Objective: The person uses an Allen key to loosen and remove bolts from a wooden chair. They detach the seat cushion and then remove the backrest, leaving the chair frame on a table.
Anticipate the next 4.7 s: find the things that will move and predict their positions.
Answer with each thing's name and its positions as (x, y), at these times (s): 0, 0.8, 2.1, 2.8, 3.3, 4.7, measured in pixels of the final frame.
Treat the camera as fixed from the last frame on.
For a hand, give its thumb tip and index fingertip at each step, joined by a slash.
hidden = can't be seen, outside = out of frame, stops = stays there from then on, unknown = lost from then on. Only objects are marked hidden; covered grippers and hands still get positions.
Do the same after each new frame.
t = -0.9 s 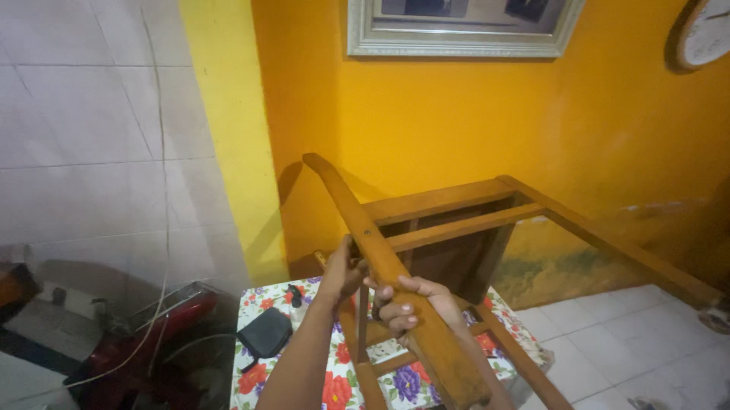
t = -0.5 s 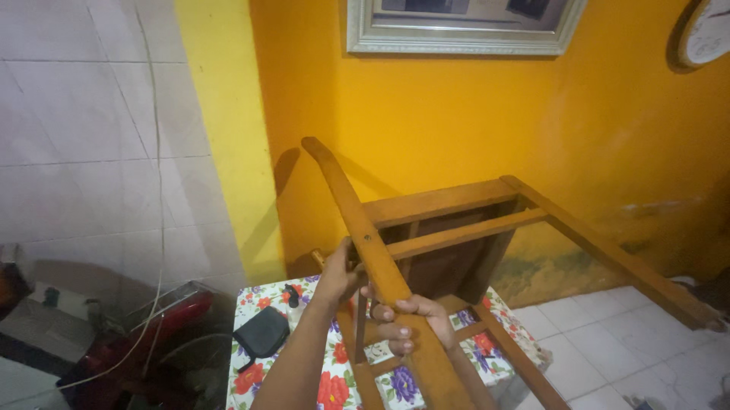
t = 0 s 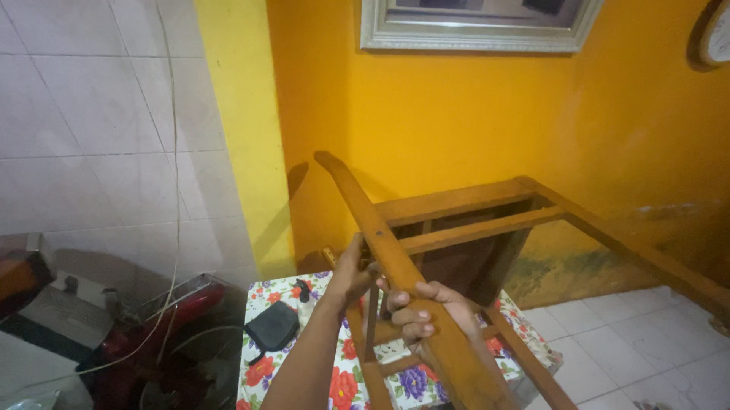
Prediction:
left hand: (381, 261)/(377, 236) (383, 262)/(377, 237) (352, 215)/(349, 215) (362, 223)/(350, 210) (370, 222)/(354, 207) (599, 241)/(574, 226)
right hand: (423, 287)/(386, 285) (416, 297)/(379, 289) (418, 218)/(420, 213) (410, 227)/(408, 220) (439, 213)/(438, 206) (696, 235)/(676, 230)

